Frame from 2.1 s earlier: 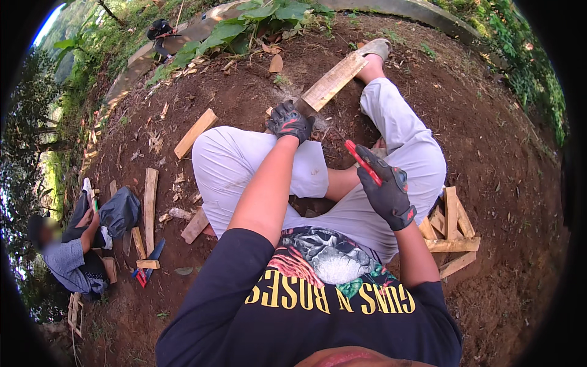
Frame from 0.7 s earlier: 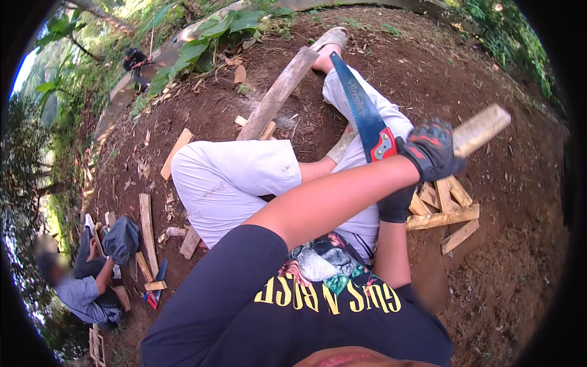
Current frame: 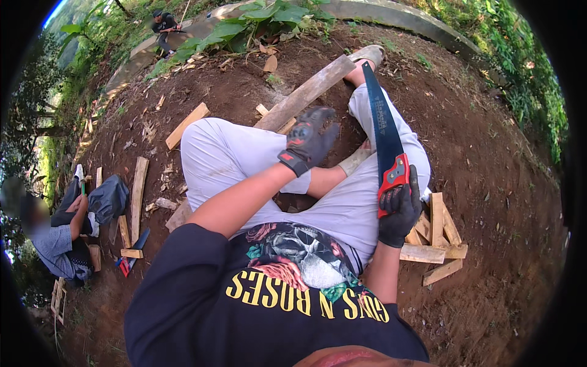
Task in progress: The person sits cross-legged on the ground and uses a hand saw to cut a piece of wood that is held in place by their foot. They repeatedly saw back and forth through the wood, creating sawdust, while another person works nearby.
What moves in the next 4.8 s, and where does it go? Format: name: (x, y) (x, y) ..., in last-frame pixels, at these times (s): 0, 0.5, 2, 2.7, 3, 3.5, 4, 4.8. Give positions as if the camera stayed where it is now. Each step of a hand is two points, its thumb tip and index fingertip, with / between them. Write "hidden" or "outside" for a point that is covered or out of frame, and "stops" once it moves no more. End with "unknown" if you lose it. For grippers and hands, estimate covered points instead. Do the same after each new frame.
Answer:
hand saw with red handle: (386, 138) (285, 84) (294, 94) (301, 110) (305, 112) (300, 101) (305, 86) (295, 98)
long weathered wood plank: (305, 94) (316, 89) (313, 95) (314, 93) (310, 93) (309, 88) (306, 76) (300, 83)
left hand: (335, 127)/(330, 112) (274, 100)/(272, 107) (282, 103)/(279, 107) (275, 102)/(272, 108) (272, 104)/(269, 109) (279, 100)/(267, 104) (290, 110)/(271, 92) (289, 109)/(275, 103)
right hand: (407, 186)/(409, 165) (304, 114)/(306, 93) (316, 124)/(314, 105) (321, 148)/(321, 125) (331, 153)/(333, 132) (335, 134)/(333, 117) (323, 113)/(324, 95) (325, 137)/(323, 117)

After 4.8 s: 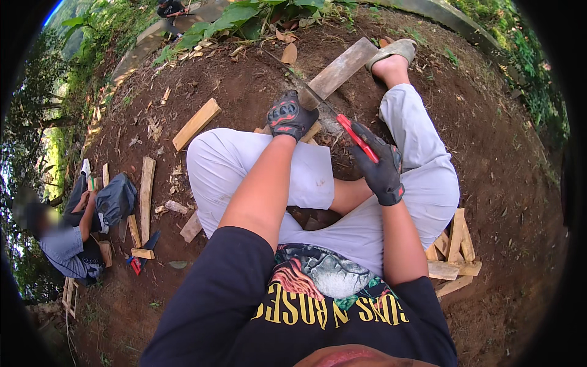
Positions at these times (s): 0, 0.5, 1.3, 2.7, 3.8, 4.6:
hand saw with red handle: (323, 102) (318, 104) (320, 97) (302, 88) (321, 104) (314, 96)
right hand: (356, 150)/(354, 127) (341, 142)/(338, 118) (350, 133)/(345, 109) (336, 133)/(330, 110) (350, 149)/(345, 126) (343, 132)/(337, 108)

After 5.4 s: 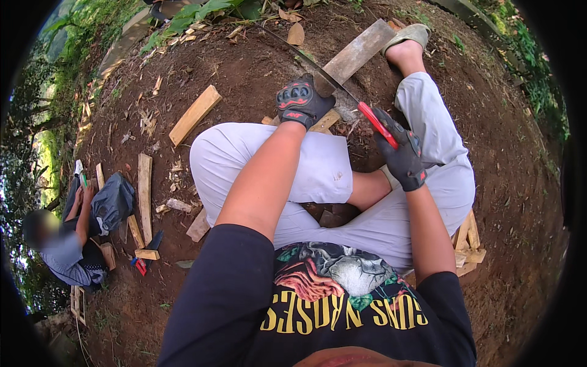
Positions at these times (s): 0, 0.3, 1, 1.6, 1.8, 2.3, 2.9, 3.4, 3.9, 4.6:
hand saw with red handle: (338, 85) (341, 89) (331, 82) (323, 78) (349, 98) (342, 87) (311, 61) (343, 89) (368, 111) (360, 108)
right hand: (377, 135)/(376, 109) (380, 139)/(378, 114) (366, 126)/(365, 100) (361, 117)/(354, 91) (398, 151)/(395, 123) (390, 131)/(381, 106) (355, 92)/(344, 71) (389, 143)/(384, 119) (416, 169)/(412, 144) (404, 160)/(400, 134)

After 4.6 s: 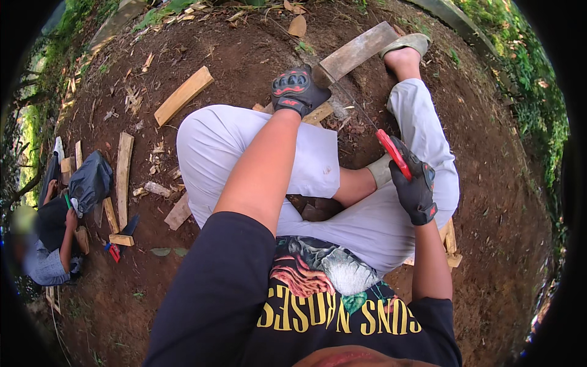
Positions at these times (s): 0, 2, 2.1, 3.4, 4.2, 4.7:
hand saw with red handle: (356, 106) (345, 90) (338, 83) (340, 82) (359, 93) (351, 93)
long weathered wood plank: (342, 62) (336, 56) (333, 56) (345, 53) (356, 60) (352, 61)
left hand: (326, 91)/(310, 78) (322, 87)/(307, 75) (321, 88)/(305, 75) (320, 90)/(294, 68) (329, 94)/(310, 73) (326, 101)/(303, 74)
right hand: (394, 161)/(393, 136) (378, 140)/(378, 115) (373, 134)/(371, 110) (372, 126)/(369, 105) (373, 133)/(374, 105) (374, 133)/(374, 108)

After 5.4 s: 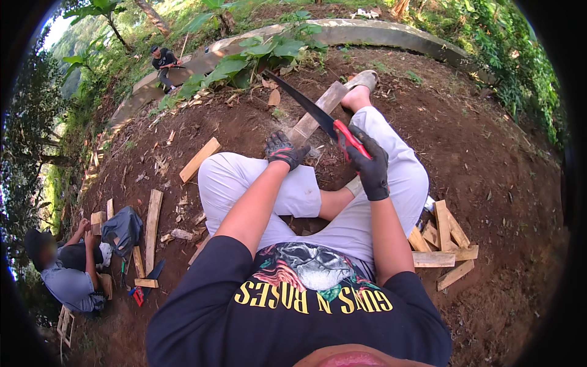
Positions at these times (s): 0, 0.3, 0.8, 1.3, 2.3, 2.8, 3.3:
hand saw with red handle: (321, 117) (359, 105) (339, 105) (322, 109) (328, 115) stops
left hand: (310, 147)/(279, 131) (336, 170)/(334, 134) (336, 168)/(328, 140) (290, 113)/(283, 109) (261, 93)/(263, 94) stops
right hand: (350, 149)/(352, 131) (373, 134)/(378, 118) (357, 132)/(360, 115) (343, 139)/(344, 120) (357, 138)/(355, 126) stops

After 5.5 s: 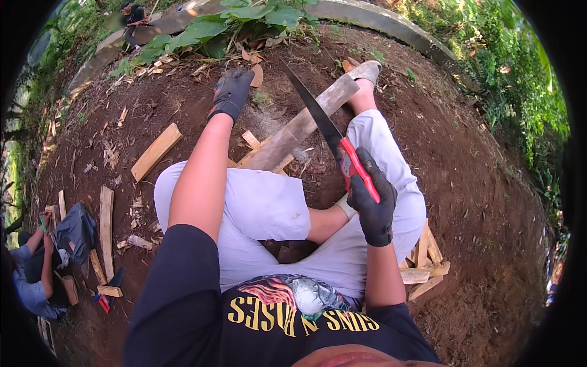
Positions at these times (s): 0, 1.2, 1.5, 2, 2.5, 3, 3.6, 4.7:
hand saw with red handle: (330, 133) (279, 121) (313, 152) (287, 124) (318, 152) (322, 155) (305, 140) (305, 145)
left hand: (252, 74)/(244, 76) (250, 60)/(237, 58) (247, 59)/(235, 58) (245, 55)/(235, 54) (229, 47)/(222, 43) (226, 48)/(217, 47) (228, 48)/(224, 48) (238, 50)/(228, 46)
right hand: (354, 176)/(359, 152) (301, 155)/(298, 131) (352, 204)/(352, 182) (315, 162)/(313, 140) (359, 214)/(359, 193) (363, 213)/(364, 190) (337, 184)/(337, 161) (329, 184)/(329, 162)

